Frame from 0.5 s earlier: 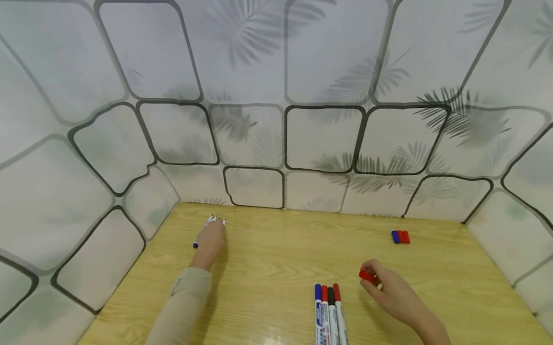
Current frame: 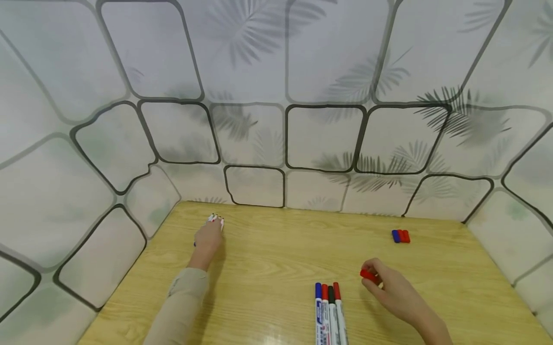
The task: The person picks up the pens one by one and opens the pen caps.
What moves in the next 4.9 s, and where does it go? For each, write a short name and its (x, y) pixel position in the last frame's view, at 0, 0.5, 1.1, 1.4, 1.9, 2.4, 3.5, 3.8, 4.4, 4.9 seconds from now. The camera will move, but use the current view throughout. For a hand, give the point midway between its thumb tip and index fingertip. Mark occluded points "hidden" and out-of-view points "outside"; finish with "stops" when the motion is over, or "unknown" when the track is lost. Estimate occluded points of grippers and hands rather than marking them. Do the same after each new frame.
red marker cap: (369, 275) (369, 275) (370, 276) (371, 275) (374, 275) (376, 275) (415, 234) (415, 232) (410, 233) (411, 236)
left hand: (217, 227) (217, 227) (218, 230) (220, 229) (221, 229) (223, 229) (242, 235) (245, 242) stops
right hand: (361, 275) (361, 276) (362, 275) (363, 275) (365, 273) (367, 273) (414, 236) stops

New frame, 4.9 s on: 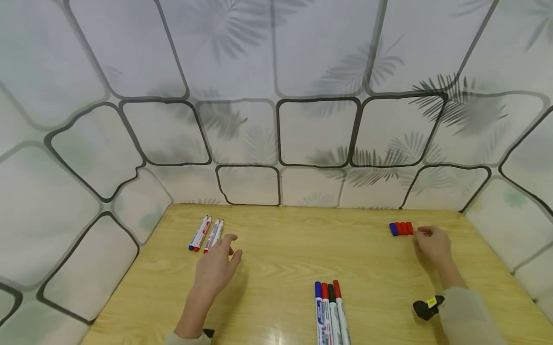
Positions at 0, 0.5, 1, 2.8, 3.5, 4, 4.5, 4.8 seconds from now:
white marker with blue tip: (320, 317) (320, 317) (320, 317) (310, 313) (301, 300) (295, 290) (295, 282) (304, 279)
blue marker cap: (318, 289) (318, 289) (318, 289) (309, 293) (307, 288) (305, 284) (320, 283) (325, 282)
left hand: (240, 244) (242, 246) (254, 253) (313, 342) unknown
right hand: (416, 231) (402, 234) (381, 243) (368, 256) (355, 260) (319, 288) (315, 287) (319, 285)

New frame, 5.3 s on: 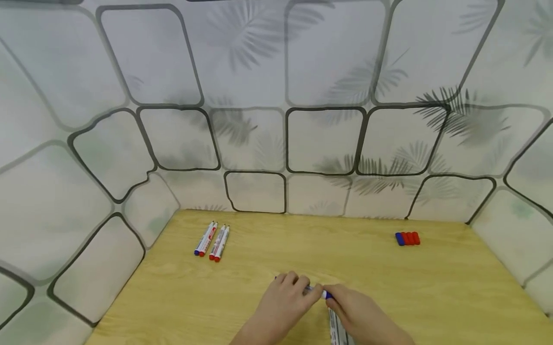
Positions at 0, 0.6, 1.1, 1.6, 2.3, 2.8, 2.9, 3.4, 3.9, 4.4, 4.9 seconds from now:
white marker with blue tip: (308, 288) (314, 293) (305, 284) (308, 286) (306, 286) (278, 266) (285, 267) (285, 264) (275, 255) (249, 237) (238, 237)
blue marker cap: (329, 296) (331, 295) (329, 290) (320, 289) (315, 287) (354, 259) (353, 260) (354, 267) (355, 269) (357, 269) (360, 270)
left hand: (313, 292) (314, 290) (313, 284) (300, 282) (301, 287) (275, 272) (278, 273) (280, 269) (273, 257) (252, 241) (240, 237)
right hand: (322, 296) (324, 297) (324, 293) (318, 294) (315, 290) (349, 259) (349, 260) (347, 269) stops

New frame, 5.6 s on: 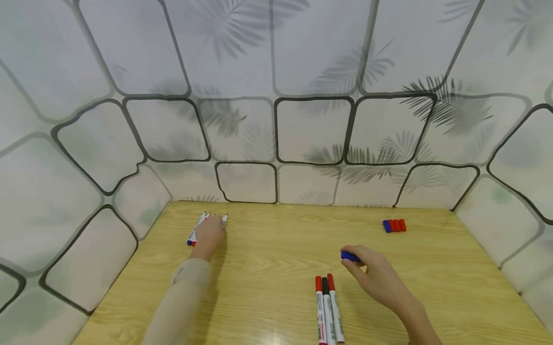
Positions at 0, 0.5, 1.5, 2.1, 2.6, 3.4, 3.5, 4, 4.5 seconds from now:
white marker with blue tip: (225, 221) (219, 222) (219, 225) (219, 225) (214, 231) stops
blue marker cap: (349, 256) (352, 256) (354, 256) (378, 247) (420, 232) (410, 222) (409, 222) stops
left hand: (220, 228) (216, 226) (214, 227) (219, 226) (241, 228) (248, 233) stops
right hand: (339, 257) (343, 257) (347, 256) (370, 245) (416, 231) (412, 227) (411, 225) (410, 223) (416, 231)

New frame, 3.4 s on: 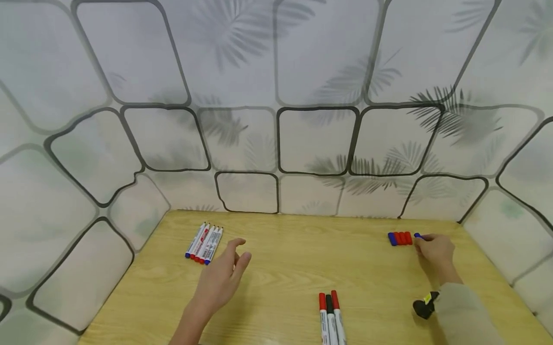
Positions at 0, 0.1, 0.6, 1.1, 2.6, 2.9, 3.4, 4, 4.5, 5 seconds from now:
white marker with red tip: (324, 325) (324, 325) (324, 325) (324, 325) (324, 325) (324, 325) (324, 325) (324, 325) (326, 328) (305, 320)
red marker cap: (322, 301) (322, 301) (322, 301) (322, 301) (322, 301) (322, 301) (322, 301) (322, 301) (322, 299) (306, 301)
left hand: (248, 246) (248, 246) (246, 247) (245, 245) (259, 258) (265, 264) (301, 306) outside outside outside
right hand: (419, 238) (418, 237) (416, 235) (423, 244) (375, 258) (371, 259) stops

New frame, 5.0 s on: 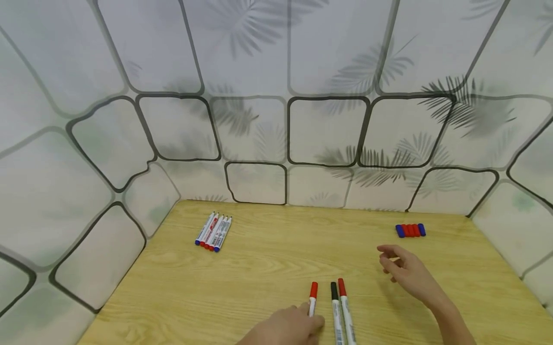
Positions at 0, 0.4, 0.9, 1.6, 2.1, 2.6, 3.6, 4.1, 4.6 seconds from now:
white marker with red tip: (312, 309) (306, 304) (307, 302) (311, 298) (317, 306) (319, 299) (318, 297) (309, 295) (244, 235)
red marker cap: (314, 289) (310, 290) (315, 291) (328, 291) (339, 308) (333, 302) (327, 300) (320, 297) (363, 259)
left hand: (320, 338) (307, 330) (303, 325) (302, 305) (309, 305) (309, 300) (309, 299) (298, 298) (243, 247)
right hand: (376, 252) (374, 254) (372, 255) (351, 267) (324, 307) (328, 306) (324, 309) (324, 305) (357, 268)

